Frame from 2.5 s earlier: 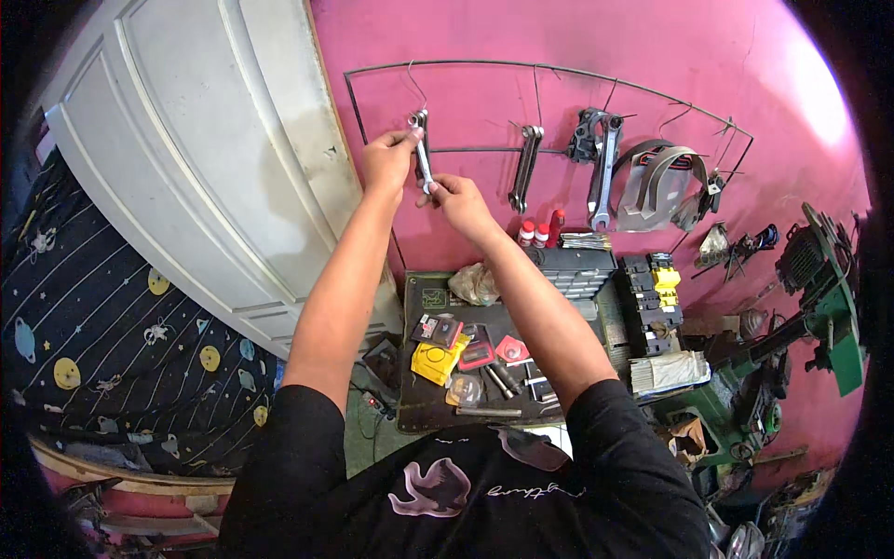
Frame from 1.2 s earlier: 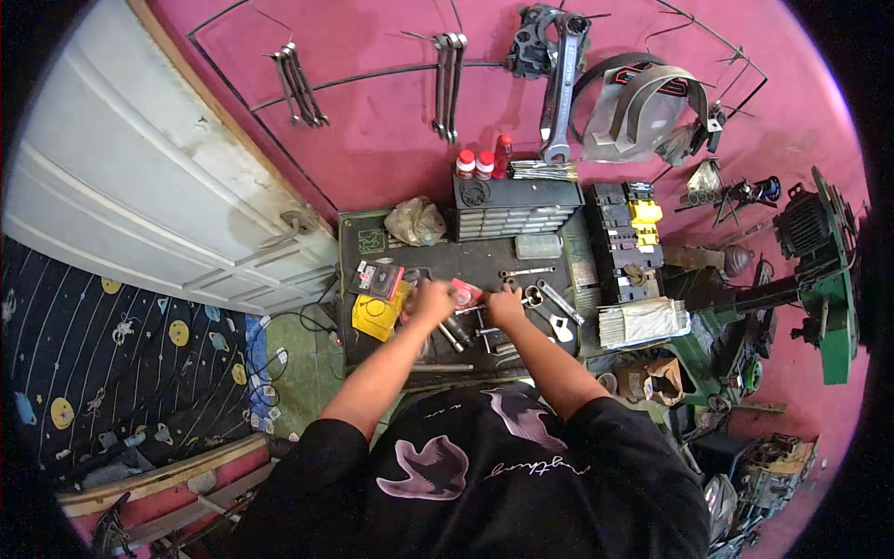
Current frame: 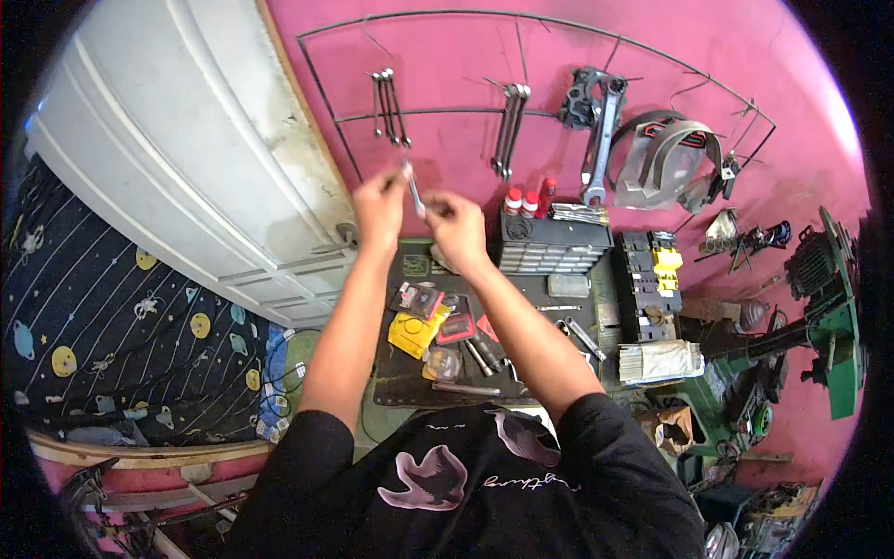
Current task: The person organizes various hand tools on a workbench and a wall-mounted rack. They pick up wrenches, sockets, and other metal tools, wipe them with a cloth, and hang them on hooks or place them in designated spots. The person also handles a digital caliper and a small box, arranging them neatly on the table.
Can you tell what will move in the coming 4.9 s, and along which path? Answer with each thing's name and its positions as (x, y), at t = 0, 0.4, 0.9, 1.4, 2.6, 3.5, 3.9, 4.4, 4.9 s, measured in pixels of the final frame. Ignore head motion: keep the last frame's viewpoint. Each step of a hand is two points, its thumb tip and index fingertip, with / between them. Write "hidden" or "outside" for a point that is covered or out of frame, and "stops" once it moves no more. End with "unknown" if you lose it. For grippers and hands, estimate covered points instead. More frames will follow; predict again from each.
small silver wrench: (413, 191) (361, 100) (380, 103) (380, 103) (380, 103) hidden hidden hidden hidden
long combination wrench: (559, 307) (559, 307) (559, 307) (552, 306) (456, 292) (368, 114) stops
yellow packet: (415, 331) (415, 331) (415, 331) (415, 331) (415, 331) (415, 331) (415, 331) (426, 329) (407, 304)
red and clear plastic box: (455, 321) (455, 321) (455, 321) (455, 321) (455, 321) (455, 321) (455, 321) (455, 323) (507, 307)
left hand: (406, 172)/(406, 173) (367, 84)/(372, 90) (385, 126)/(389, 133) (505, 299)/(502, 296) (441, 277)/(444, 278) (367, 83)/(373, 91) (391, 167)/(392, 172) (422, 359)/(419, 313) (394, 322)/(394, 307)
right hand: (421, 215)/(425, 203) (372, 132)/(379, 113) (412, 186)/(413, 172) (567, 323)/(561, 309) (463, 315)/(469, 315) (371, 146)/(382, 151) (426, 225)/(429, 222) (460, 353)/(463, 320) (507, 331)/(515, 306)

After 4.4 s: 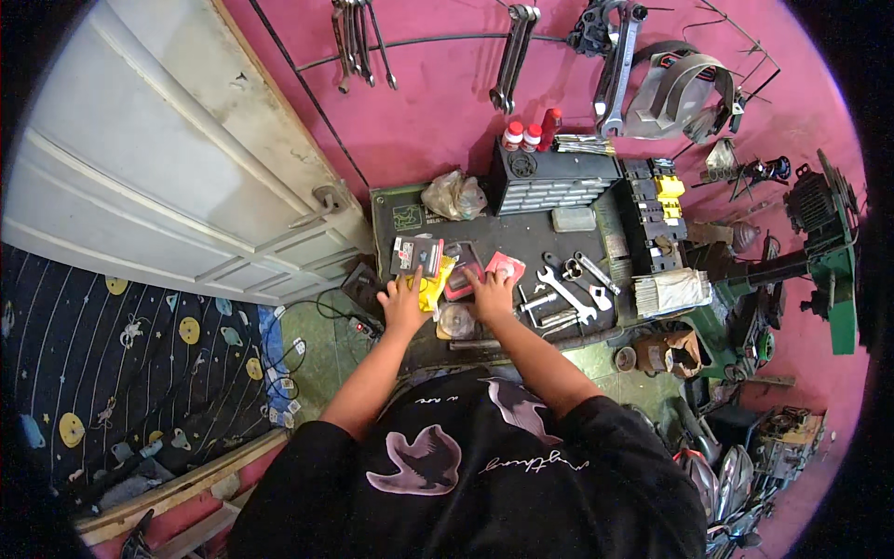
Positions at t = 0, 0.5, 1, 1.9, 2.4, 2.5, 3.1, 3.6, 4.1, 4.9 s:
yellow packet: (432, 285) (407, 262) (403, 245) (421, 271) stops
black blister pack with cardboard back: (416, 256) (412, 241) (421, 216) stops
red and clear plastic box: (461, 273) (513, 248) stops
slim metal tool: hidden hidden (392, 288) (393, 289) (410, 310) (413, 314) (434, 338) (507, 319) (617, 312) (722, 227)
left hand: (431, 317)/(420, 268) (396, 283)/(393, 267) (395, 263)/(392, 257) (408, 311)/(401, 290) (398, 291)/(391, 285) (401, 292)/(393, 290) (439, 339)/(433, 336) (494, 339)/(489, 334) (596, 328)/(591, 320) (705, 225)/(715, 211)
right hand: (470, 304)/(468, 268) (515, 273)/(520, 245) (445, 314)/(447, 295) (441, 312)/(446, 295) (442, 324)/(445, 309) (441, 324)/(444, 309) (428, 316)/(437, 319) (517, 307)/(513, 311) (628, 312)/(622, 307) (722, 236)/(730, 225)

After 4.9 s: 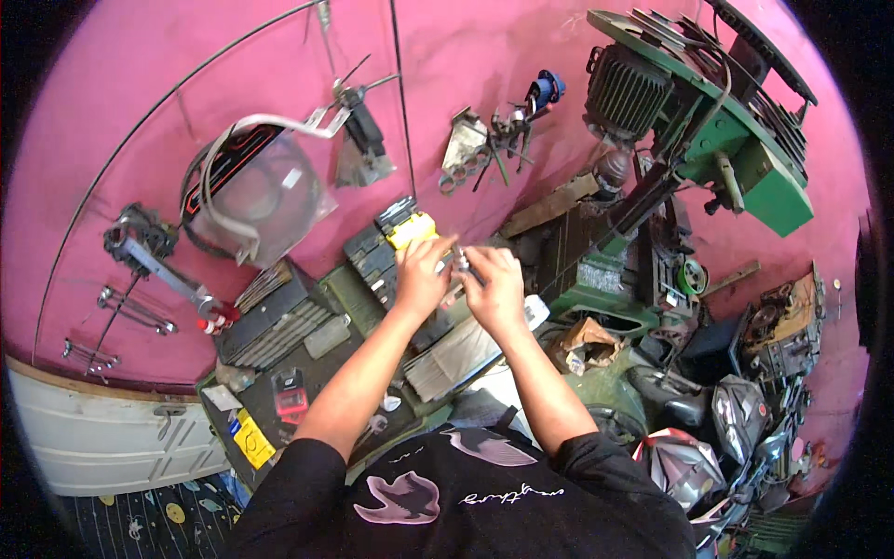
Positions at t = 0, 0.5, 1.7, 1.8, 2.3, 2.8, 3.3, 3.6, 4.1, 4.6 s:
slim metal tool: (457, 263) (483, 165) (481, 159) (480, 159) hidden hidden hidden hidden hidden hidden
translucent plastic case: (327, 335) (327, 335) (327, 335) (327, 335) (327, 335) (327, 335) (327, 335) (327, 335) (299, 365) (290, 368)
left hand: (450, 265)/(453, 240) (477, 175)/(479, 157) (479, 181)/(469, 155) (479, 187)/(469, 158) (392, 389)/(383, 374) (354, 469)/(340, 458) (343, 473)/(333, 459) (344, 472)/(334, 461) (344, 476)/(332, 466) (344, 478)/(334, 470)
right hand: (463, 275)/(469, 251) (482, 172)/(489, 159) (480, 170)/(491, 178) (484, 189)/(491, 196) (441, 367)/(440, 361) (400, 412)/(395, 395) (396, 400)/(396, 373) (392, 382)/(390, 359) (352, 359)/(345, 343) (360, 339)/(360, 332)

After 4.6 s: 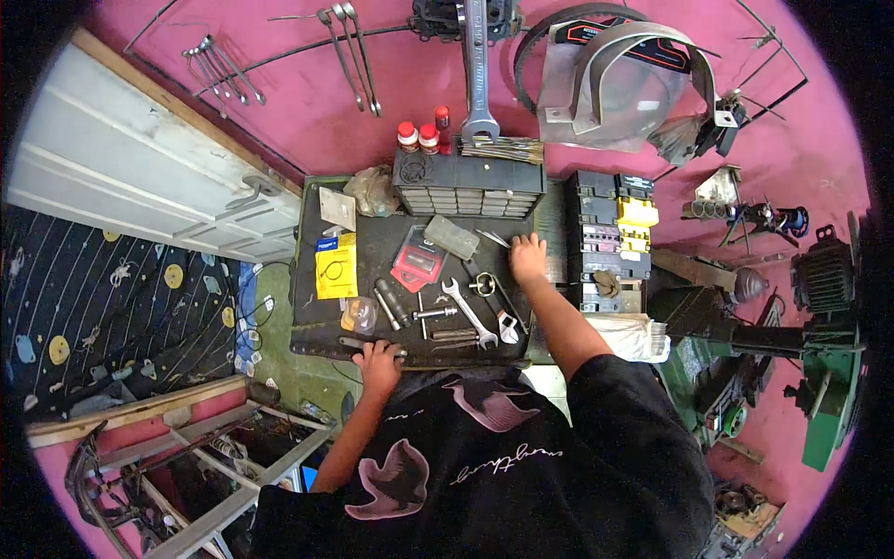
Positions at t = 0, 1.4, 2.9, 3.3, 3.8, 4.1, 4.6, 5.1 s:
small clear packet with round part: (359, 314) (359, 314) (356, 274) stops
long gray metal bar: (372, 347) (362, 345) (343, 295) (335, 272) (325, 280) (318, 267) stops
steel vernier caliper: hidden hidden hidden (341, 290) (341, 290) (348, 298) (357, 317) (410, 287)
thin hex keys: (494, 239) (503, 259) stops
metal divider caliper: (454, 337) (454, 337) (453, 289) (454, 285) (447, 291) stops
large open-end wrench: (469, 313) (469, 313) (470, 272) (462, 262) (440, 260) (447, 268) stops
left hand: (400, 362)/(397, 348) (373, 344)/(375, 334) (358, 296)/(354, 285) (336, 279)/(324, 276) (352, 301)/(342, 301) (361, 319)/(356, 317) (349, 355)/(349, 355) (372, 318)/(374, 309)
right hand: (513, 251)/(516, 245) (505, 315)/(514, 300) (478, 301)/(497, 280) (489, 286)/(495, 278) (453, 291)/(460, 273) (365, 314)/(377, 311) (359, 322)/(358, 325) (453, 272)/(448, 273)

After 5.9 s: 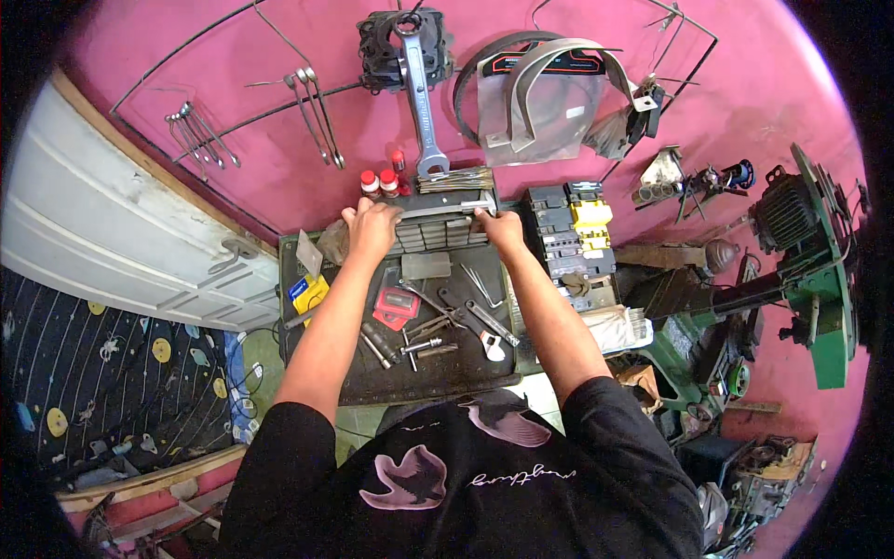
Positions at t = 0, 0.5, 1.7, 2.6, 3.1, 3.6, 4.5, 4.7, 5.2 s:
metal divider caliper: (427, 327) (427, 327) (427, 327) (432, 321) (447, 324) (484, 298) (444, 233) (437, 227) (578, 138)
left hand: (397, 218)/(399, 212) (418, 281)/(408, 248) (418, 352)/(416, 329) (425, 336)/(418, 320) (438, 342)/(432, 334) (477, 319)/(477, 325) (443, 281)/(426, 265) (442, 279)/(425, 261) (552, 199)/(537, 189)
right hand: (476, 209)/(481, 224) (470, 308)/(486, 294) (464, 333)/(462, 304) (452, 304)/(461, 299) (478, 317)/(484, 302) (492, 298)/(490, 271) (440, 257)/(426, 251) (434, 256)/(422, 248) (563, 160)/(545, 159)

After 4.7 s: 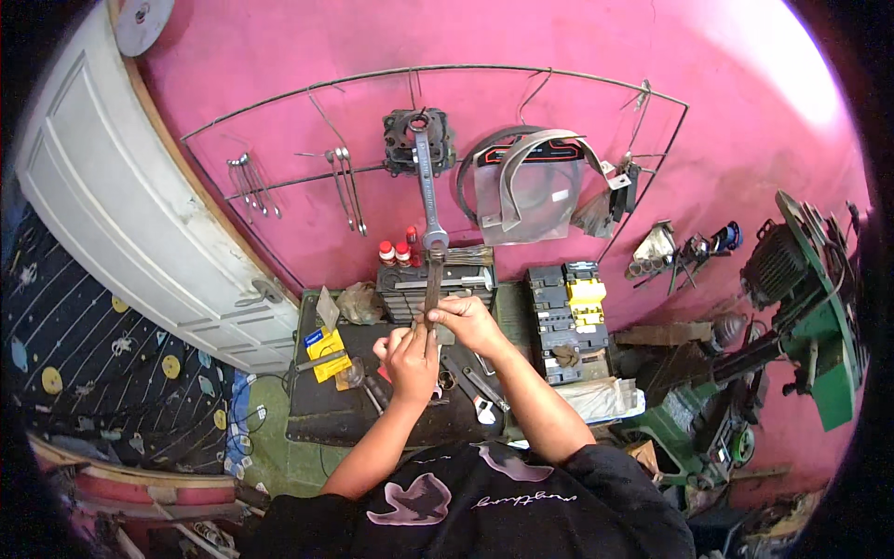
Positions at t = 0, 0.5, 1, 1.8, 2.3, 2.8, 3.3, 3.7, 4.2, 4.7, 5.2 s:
metal divider caliper: (433, 288) (544, 215) (564, 177) hidden hidden hidden hidden hidden hidden hidden hidden
crumpled plastic bag of parts: (359, 303) (359, 303) (359, 303) (359, 303) (359, 303) (362, 299) (360, 366) (353, 358) stops
left hand: (437, 335)/(424, 318) (532, 270)/(520, 261) (564, 224)/(560, 230) (454, 350)/(453, 341) (350, 369)/(347, 363) (364, 311)/(364, 304) (355, 397)/(351, 390) (359, 385)/(355, 382) (321, 385)/(309, 365) (378, 416)/(375, 398) (416, 445)/(411, 426)
right hand: (431, 314)/(422, 308) (541, 236)/(527, 236) (567, 195)/(555, 198) (529, 301)/(531, 293) (409, 368)/(414, 358) (378, 319)/(379, 301) (402, 399)/(403, 391) (376, 379)/(376, 368) (406, 380)/(421, 339) (468, 421)/(469, 404) (465, 425)/(457, 409)

